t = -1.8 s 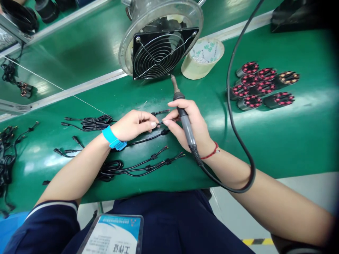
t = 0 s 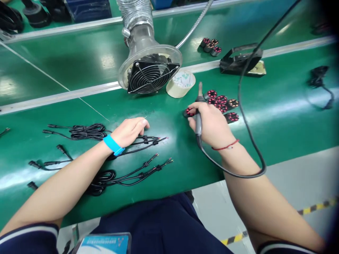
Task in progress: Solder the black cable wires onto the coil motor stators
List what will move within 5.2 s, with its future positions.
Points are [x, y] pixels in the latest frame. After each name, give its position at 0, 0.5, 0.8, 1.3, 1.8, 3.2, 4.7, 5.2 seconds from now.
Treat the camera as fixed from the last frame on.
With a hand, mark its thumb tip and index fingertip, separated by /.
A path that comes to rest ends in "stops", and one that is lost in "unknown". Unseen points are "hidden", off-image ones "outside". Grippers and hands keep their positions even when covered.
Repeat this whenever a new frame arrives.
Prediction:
gray soldering iron: [199, 117] [166, 126] [160, 128] [164, 125] [164, 125] [164, 128] [176, 124] [178, 125]
thin silver solder wire: [69, 90] [66, 96] [65, 99] [66, 106] [63, 107] [73, 102] stops
red coil motor stator: [189, 113] [150, 126] [151, 126] [156, 126] [155, 125] [154, 128] [158, 126] [157, 126]
left hand: [146, 120]/[149, 131] [146, 120]/[143, 123] [143, 123]/[140, 126] [147, 128]/[153, 128] [147, 126]/[146, 129] [145, 126]/[145, 129] [147, 137]/[145, 135] [149, 129]/[151, 133]
right hand: [190, 120]/[186, 110] [161, 132]/[154, 117] [153, 133]/[149, 119] [155, 133]/[151, 120] [153, 132]/[152, 117] [154, 133]/[152, 119] [164, 127]/[161, 111] [159, 124]/[165, 109]

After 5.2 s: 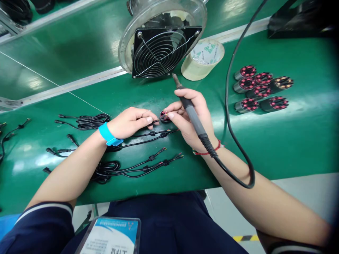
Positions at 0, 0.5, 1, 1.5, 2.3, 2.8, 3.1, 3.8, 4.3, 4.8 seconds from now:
gray soldering iron: [192, 114] [190, 115] [186, 118] [188, 112] [203, 117] [215, 120] [216, 120] [186, 118] [177, 115] [174, 116]
thin silver solder wire: [69, 92] [69, 92] [70, 85] [72, 91] [74, 95] [77, 98] [78, 97] [74, 95] [74, 91] [74, 89]
left hand: [155, 120]/[158, 124] [162, 113]/[160, 126] [165, 123]/[156, 133] [152, 117]/[151, 120] [149, 116]/[150, 119] [150, 116]/[150, 118] [149, 116]/[151, 118] [150, 115]/[151, 118] [151, 114]/[153, 117] [152, 114]/[150, 115]
right hand: [166, 114]/[175, 94] [164, 119]/[173, 99] [163, 123]/[170, 105] [169, 118]/[174, 98] unknown

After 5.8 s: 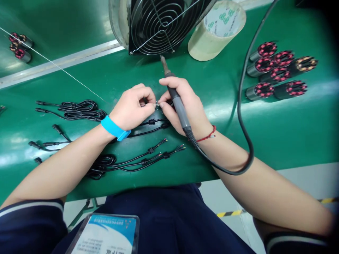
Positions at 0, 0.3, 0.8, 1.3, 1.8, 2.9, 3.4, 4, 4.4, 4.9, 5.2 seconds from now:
gray soldering iron: [178, 104] [199, 105] [236, 109] [232, 111] [233, 111] [180, 103] [179, 107] [185, 106] [186, 106] stops
thin silver solder wire: [61, 68] [63, 73] [68, 75] [71, 77] [72, 77] [57, 73] [48, 73] [75, 55] [75, 53] [71, 61] [71, 63]
left hand: [149, 107]/[152, 109] [148, 108]/[150, 110] [148, 107]/[148, 110] [150, 106]/[149, 108] [149, 107]/[149, 108] [151, 104]/[152, 107] [152, 101]/[150, 102] [160, 107]/[157, 111] [161, 107]/[159, 111] [156, 106]/[157, 109] [157, 106]/[158, 110]
right hand: [162, 105]/[158, 84] [176, 97]/[171, 80] [203, 98]/[192, 107] [199, 99]/[188, 107] [201, 99]/[188, 105] [165, 104]/[160, 85] [163, 107]/[158, 90] [160, 109]/[162, 86] [161, 109]/[163, 84] [165, 108]/[165, 87] [162, 107]/[163, 87]

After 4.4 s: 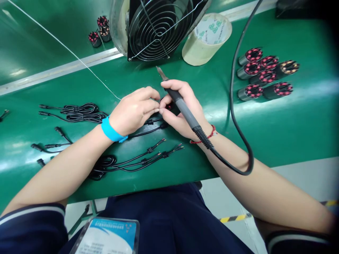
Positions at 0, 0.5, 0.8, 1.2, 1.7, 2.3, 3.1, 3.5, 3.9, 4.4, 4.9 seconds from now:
gray soldering iron: [182, 107] [184, 106] [184, 106] [179, 111] [179, 109] [187, 100] [237, 101] [234, 102] [232, 103] [230, 102] [185, 106]
thin silver solder wire: [79, 60] [76, 67] [76, 69] [70, 74] [70, 76] [75, 79] [87, 80] [88, 81] [89, 81] [88, 81] [84, 79]
bundled black cable: [83, 113] [84, 113] [84, 113] [85, 113] [85, 113] [88, 113] [94, 111] stops
left hand: [159, 109]/[157, 112] [154, 107]/[156, 110] [155, 108]/[157, 112] [150, 108]/[152, 111] [149, 108]/[150, 110] [149, 107]/[150, 110] [153, 106]/[153, 110] stops
right hand: [159, 110]/[160, 87] [163, 109]/[162, 90] [159, 108]/[160, 89] [161, 113]/[156, 95] [161, 112]/[156, 95] [169, 105]/[163, 85] [204, 92]/[196, 102] [201, 94]/[192, 102] [200, 95]/[191, 103] [197, 93]/[187, 96] [168, 105]/[163, 91]

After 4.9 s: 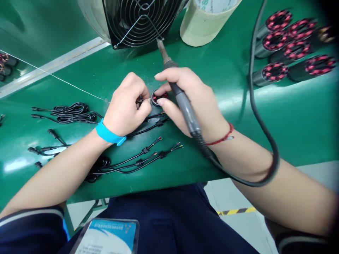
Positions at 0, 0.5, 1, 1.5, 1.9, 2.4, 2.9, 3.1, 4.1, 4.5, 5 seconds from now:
gray soldering iron: [181, 99] [171, 99] [162, 95] [162, 95] [159, 98] [170, 93] [182, 97] [187, 94] [173, 103] [170, 109] [325, 71]
thin silver solder wire: [57, 78] [47, 75] [13, 68] [7, 54] [15, 62] outside outside outside outside [11, 54] [35, 57]
red coil motor stator: [159, 98] [158, 95] [154, 94] [153, 95] [151, 100] [123, 75] stops
red coil motor stator: [271, 74] [271, 74] [271, 74] [271, 74] [271, 74] [271, 74] [271, 74] [271, 74] [271, 74] [271, 74] [267, 68]
bundled black cable: [73, 113] [70, 115] [66, 119] [64, 121] [63, 121] [64, 118] [61, 117] [61, 116] [71, 115] stops
bundled black cable: [140, 131] [140, 131] [140, 131] [140, 131] [140, 131] [140, 131] [140, 131] [140, 131] [131, 134] [127, 135] [133, 136]
left hand: [146, 100]/[145, 104] [145, 102]/[147, 102] [143, 103]/[136, 104] [147, 97]/[141, 98] [144, 95]/[142, 101] [136, 90]/[135, 97] [100, 90]/[108, 85] [104, 95]/[103, 98] [147, 112]/[140, 118] [146, 111]/[138, 120] [142, 106]/[139, 112]
right hand: [161, 100]/[153, 83] [161, 100]/[148, 84] [158, 103]/[145, 76] [156, 103]/[143, 78] [153, 101]/[141, 85] [156, 95]/[151, 71] [164, 93]/[159, 73] [167, 90]/[164, 71] [154, 109]/[144, 90] [154, 106]/[142, 92] [296, 59]/[303, 28]

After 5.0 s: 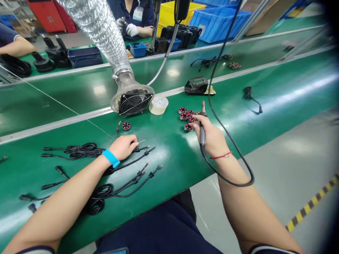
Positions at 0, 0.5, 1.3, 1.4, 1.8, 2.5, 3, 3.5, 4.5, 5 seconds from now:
gray soldering iron: [202, 130] [161, 136] [151, 139] [153, 137] [155, 136] [151, 136] [150, 141] [153, 135] [150, 138] [150, 141]
thin silver solder wire: [82, 117] [75, 115] [76, 120] [77, 119] [84, 121] [81, 121] [81, 121] [81, 123] [87, 117] [90, 112]
red coil motor stator: [189, 127] [151, 136] [145, 141] [145, 140] [146, 139] [144, 141] [144, 143] [145, 138] [145, 141] [144, 141]
left hand: [137, 143]/[135, 147] [136, 141]/[135, 145] [135, 146]/[137, 141] [136, 146]/[137, 142] [140, 142]/[137, 145] [142, 142]/[137, 142] [139, 143]/[136, 146] [141, 142]/[138, 141] [139, 143]/[138, 146] [134, 136]/[137, 135]
right hand: [193, 125]/[191, 117] [158, 136]/[152, 130] [146, 146]/[142, 132] [144, 146]/[143, 130] [141, 144]/[146, 128] [139, 144]/[143, 130] [145, 148]/[139, 132] [141, 143]/[143, 128] [140, 144]/[140, 130] [144, 144]/[140, 131]

